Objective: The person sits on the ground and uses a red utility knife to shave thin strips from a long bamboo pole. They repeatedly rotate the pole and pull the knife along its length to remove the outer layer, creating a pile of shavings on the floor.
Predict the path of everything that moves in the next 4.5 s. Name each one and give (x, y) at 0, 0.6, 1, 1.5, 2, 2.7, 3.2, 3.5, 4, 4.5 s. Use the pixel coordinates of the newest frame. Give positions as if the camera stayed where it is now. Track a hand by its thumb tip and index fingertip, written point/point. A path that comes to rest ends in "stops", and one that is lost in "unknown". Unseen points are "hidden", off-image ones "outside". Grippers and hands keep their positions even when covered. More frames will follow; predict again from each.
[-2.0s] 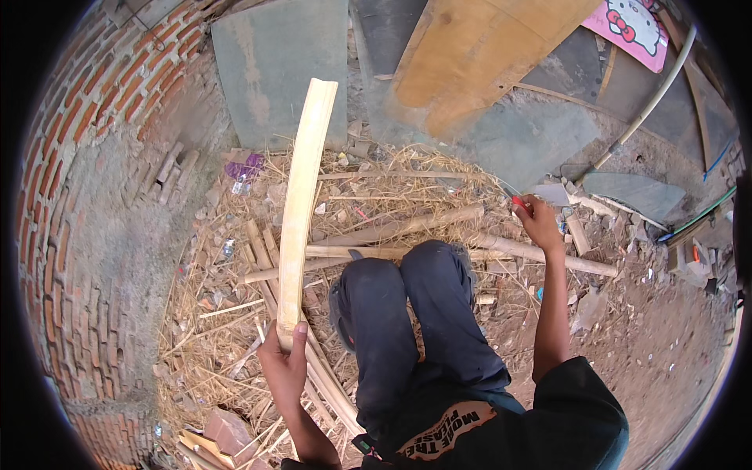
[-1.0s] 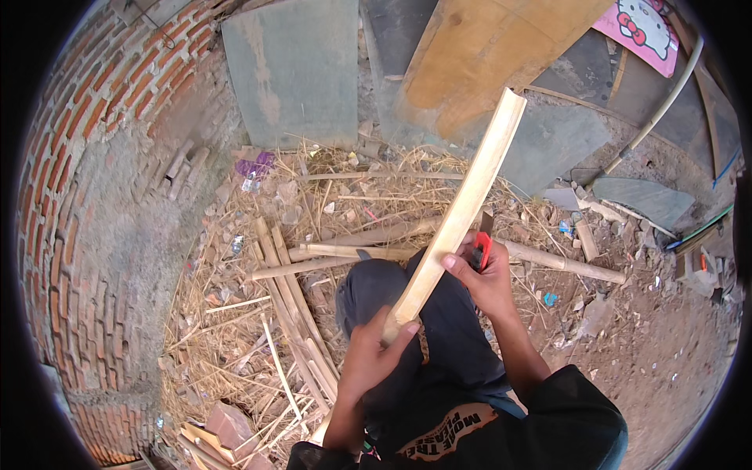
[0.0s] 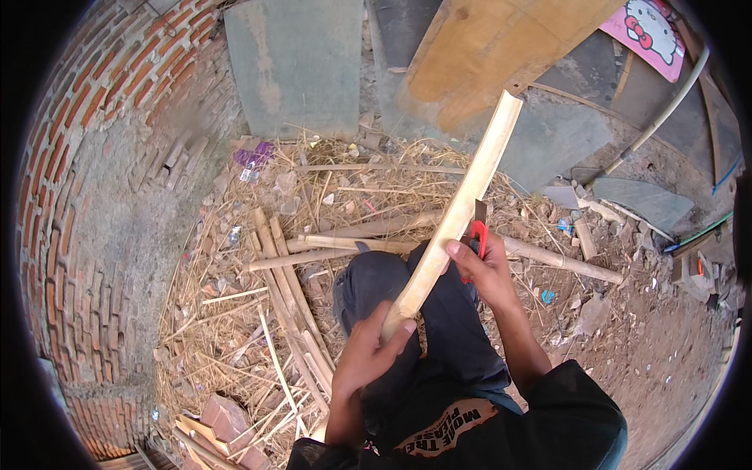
long split bamboo strip: (458, 216) (474, 219) (469, 212) (453, 190) (448, 185) (449, 186) (453, 204) (450, 190) (447, 184) (453, 222)
red utility knife: (478, 233) (495, 233) (484, 239) (427, 300) (426, 296) (428, 285) (518, 193) (459, 277) (425, 296) (479, 219)
left hand: (410, 322)/(403, 324) (398, 324)/(411, 323) (388, 312)/(413, 321) (387, 306)/(406, 314) (401, 304)/(404, 298) (404, 304)/(402, 300) (405, 325)/(406, 326) (401, 307)/(403, 314) (417, 303)/(398, 303) (420, 322)/(404, 323)
right hand: (448, 243)/(443, 242) (463, 242)/(459, 242) (476, 246)/(466, 242) (420, 310)/(425, 290) (419, 306)/(422, 283) (424, 294)/(426, 275) (514, 197)/(510, 199) (447, 285)/(453, 266) (420, 306)/(422, 284) (468, 227)/(475, 211)

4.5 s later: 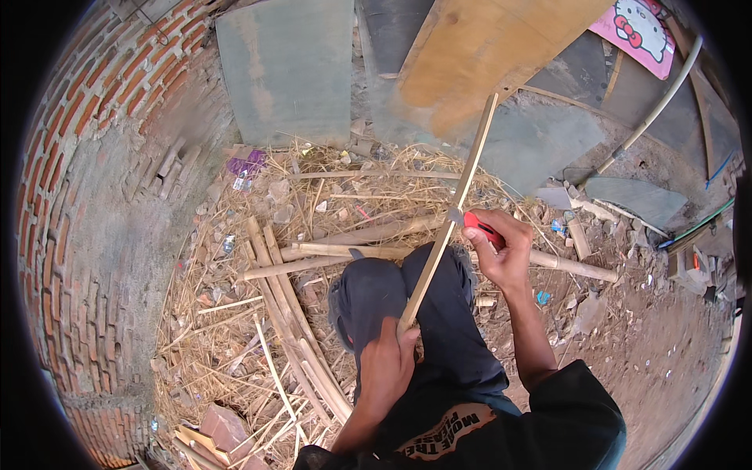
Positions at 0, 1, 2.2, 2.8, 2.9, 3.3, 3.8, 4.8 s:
long split bamboo strip: (448, 227) (430, 229) (440, 210) (442, 216) (440, 218) (438, 220) (449, 265) (449, 225)
red utility knife: (474, 223) (512, 183) (432, 289) (439, 279) (443, 269) (441, 271) (519, 167) (450, 266)
left hand: (417, 327)/(401, 329) (399, 315)/(384, 319) (422, 302)/(397, 297) (417, 308)/(394, 309) (416, 311)/(393, 314) (409, 312)/(393, 316) (409, 348)/(394, 351) (412, 320)/(403, 325)
right hand: (462, 231)/(469, 216) (508, 190)/(512, 190) (428, 299)/(430, 281) (433, 290)/(436, 272) (436, 282)/(439, 264) (437, 279)/(439, 263) (520, 167)/(523, 164) (438, 276)/(445, 259)

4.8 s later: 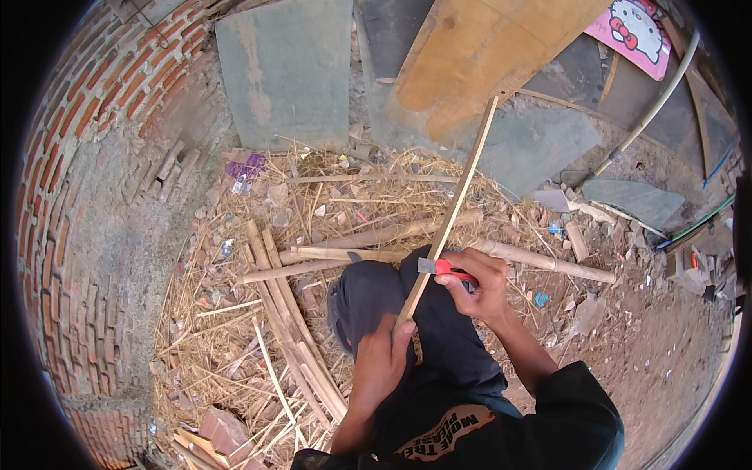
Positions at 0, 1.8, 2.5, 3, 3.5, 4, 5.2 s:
long split bamboo strip: (444, 228) (440, 216) (431, 220) (430, 254) (377, 256) (401, 210) (427, 209)
red utility knife: (445, 268) (433, 273) (430, 268) (470, 188) (511, 188) (440, 269) (421, 277)
left hand: (409, 323)/(400, 328) (402, 311)/(404, 325) (391, 320)/(394, 338) (390, 346)/(390, 361) (349, 340)/(371, 358) (360, 304)/(389, 317) (380, 313)/(395, 331)
right hand: (434, 279)/(440, 262) (426, 282)/(432, 265) (423, 276)/(430, 258) (466, 191)/(470, 183) (510, 187)/(515, 192) (432, 277)/(437, 260) (415, 286)/(418, 268)

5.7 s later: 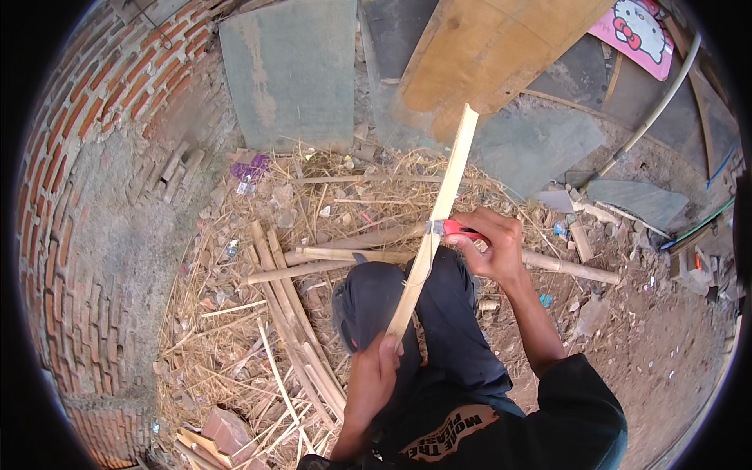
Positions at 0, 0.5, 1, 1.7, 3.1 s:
long split bamboo strip: (430, 239) (409, 260) (437, 208) (437, 245) (437, 212)
red utility knife: (454, 228) (515, 154) (425, 286) (472, 195) (439, 273)
left hand: (387, 334)/(399, 351) (373, 349)/(382, 366) (392, 315)/(397, 332) (394, 339)/(395, 353) (385, 308)/(400, 325)
right hand: (447, 238)/(452, 221) (512, 163)/(511, 164) (419, 295)/(425, 277) (470, 196)/(473, 186) (430, 284)/(436, 268)

